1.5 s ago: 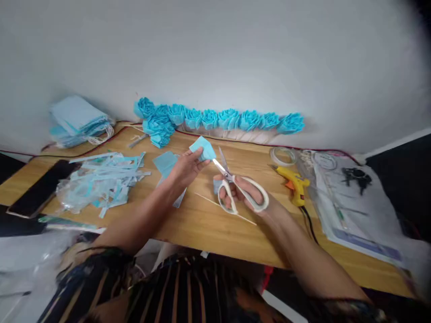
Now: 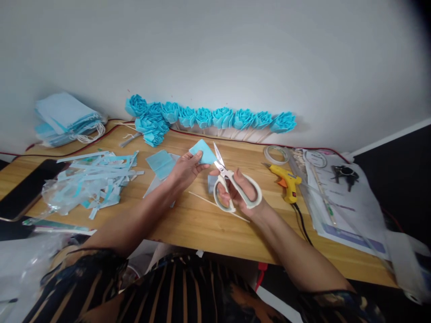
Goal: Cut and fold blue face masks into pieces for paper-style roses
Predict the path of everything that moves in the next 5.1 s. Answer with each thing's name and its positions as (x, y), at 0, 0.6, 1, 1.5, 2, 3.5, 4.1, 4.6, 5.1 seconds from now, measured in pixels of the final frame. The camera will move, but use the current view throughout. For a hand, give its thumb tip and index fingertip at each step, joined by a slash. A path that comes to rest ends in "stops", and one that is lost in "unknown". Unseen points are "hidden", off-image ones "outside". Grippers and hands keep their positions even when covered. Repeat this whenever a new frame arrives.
left hand: (206, 151)/(203, 154) (206, 151)/(203, 154) (205, 150)/(202, 153) (206, 150)/(202, 151) (205, 149)/(202, 151) (211, 157)/(211, 161) stops

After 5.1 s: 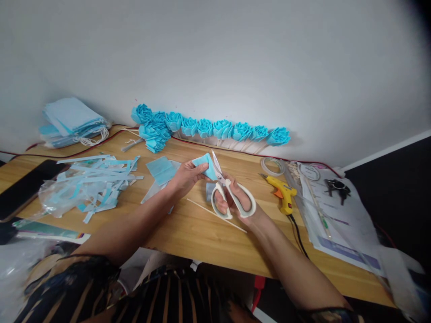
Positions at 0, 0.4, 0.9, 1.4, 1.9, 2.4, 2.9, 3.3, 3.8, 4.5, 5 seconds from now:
white-handled scissors: (225, 185) (225, 185) (225, 184) (228, 182) (228, 183) (242, 170) (243, 177) hidden hidden (252, 179) (252, 179)
folded blue mask piece: (205, 166) (205, 166) (208, 171) (210, 172) (210, 171) (206, 167) (211, 173) (209, 174) (223, 175) (215, 172) (219, 182)
left hand: (211, 165)/(211, 167) (210, 164)/(210, 165) (217, 172)/(216, 174) (217, 172)/(216, 175) (216, 172)/(215, 175) (213, 167)/(210, 169) (218, 172)/(211, 175) (216, 178)/(210, 182) (219, 174)/(210, 178) (213, 164)/(210, 176) (221, 177)/(215, 182)
right hand: (230, 181)/(212, 179) (230, 181)/(212, 171) (230, 179)/(213, 170) (238, 177)/(216, 176) (237, 176)/(220, 178) (233, 172)/(233, 160) (247, 174)/(245, 166) (208, 171)/(208, 170) (231, 165)/(229, 168) (211, 181)/(206, 179) (222, 173)/(229, 183)

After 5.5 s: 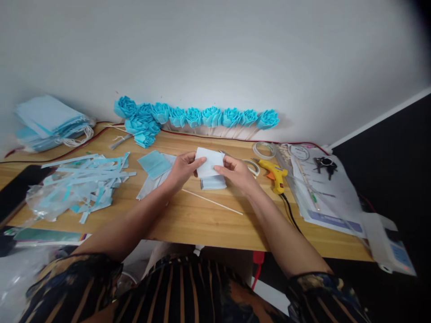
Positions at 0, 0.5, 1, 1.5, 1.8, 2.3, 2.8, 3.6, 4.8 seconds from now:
left hand: (209, 159)/(205, 164) (209, 158)/(200, 173) (212, 164)/(205, 170) (211, 159)/(207, 174) (213, 161)/(208, 172) (208, 159)/(204, 164) (211, 162)/(207, 171) (214, 165)/(209, 173) (209, 159)/(208, 158)
right hand: (213, 166)/(214, 165) (218, 163)/(217, 164) (220, 160)/(216, 161) (222, 158)/(218, 154) (221, 159)/(218, 152) (216, 162)/(213, 153) (218, 160)/(215, 164) (222, 158)/(219, 163) (213, 167)/(211, 155)

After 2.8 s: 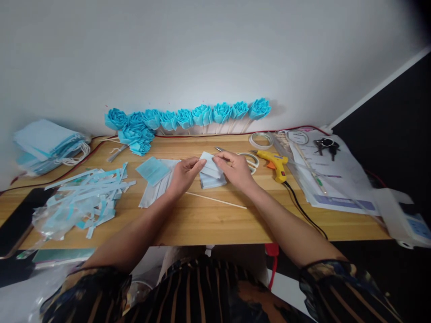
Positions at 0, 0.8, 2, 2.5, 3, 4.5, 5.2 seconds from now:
folded blue mask piece: (211, 165) (212, 163) (203, 160) (207, 166) (206, 164) (212, 177) (214, 181)
left hand: (206, 160)/(204, 170) (210, 163)/(206, 172) (204, 158)/(204, 157) (209, 163)/(208, 163) (208, 161)/(207, 165) (193, 181)/(204, 191) (205, 179)/(219, 181)
right hand: (214, 158)/(212, 162) (218, 155)/(216, 160) (209, 165)/(206, 153) (213, 160)/(213, 159) (212, 162)/(211, 159) (214, 168)/(215, 173) (214, 169)/(215, 173)

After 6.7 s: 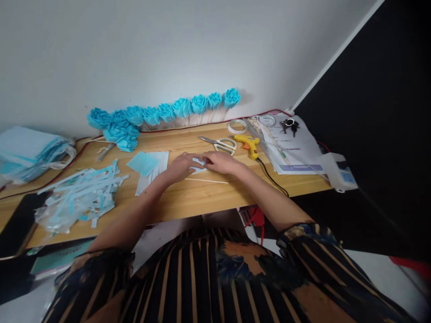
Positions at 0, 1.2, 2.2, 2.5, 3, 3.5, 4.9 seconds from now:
pleated blue mask piece: (143, 163) (142, 161) (190, 141) (194, 141) (191, 144) (191, 144) (191, 151)
left hand: (193, 170)/(202, 169) (154, 166)/(153, 166) (177, 132)/(182, 135) (179, 137)/(183, 137) (174, 137)/(175, 149) (171, 136)/(172, 146) (186, 140)/(187, 155)
right hand: (205, 165)/(200, 162) (198, 156)/(196, 157) (200, 139)/(194, 138) (200, 139)/(201, 138) (206, 133)/(210, 145) (209, 133)/(208, 141) (193, 145)/(193, 153)

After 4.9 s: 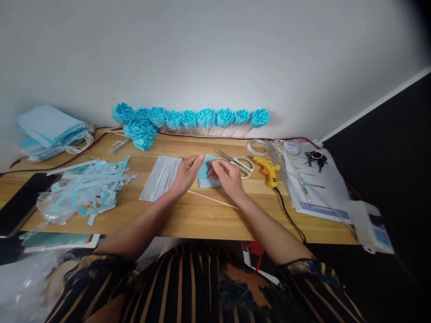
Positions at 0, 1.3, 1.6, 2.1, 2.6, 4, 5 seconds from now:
pleated blue mask piece: (207, 167) (215, 168) (214, 168) (213, 162) (210, 162) (216, 165) (217, 166)
left hand: (206, 156)/(202, 170) (214, 168)/(212, 170) (214, 167)/(212, 167) (211, 164)/(207, 164) (206, 159)/(203, 160) (213, 166)/(210, 169) (212, 167)/(209, 171)
right hand: (212, 162)/(209, 169) (221, 157)/(220, 159) (217, 160)/(217, 163) (210, 169)/(213, 149) (219, 163)/(219, 146) (222, 155)/(222, 157) (222, 157)/(222, 157)

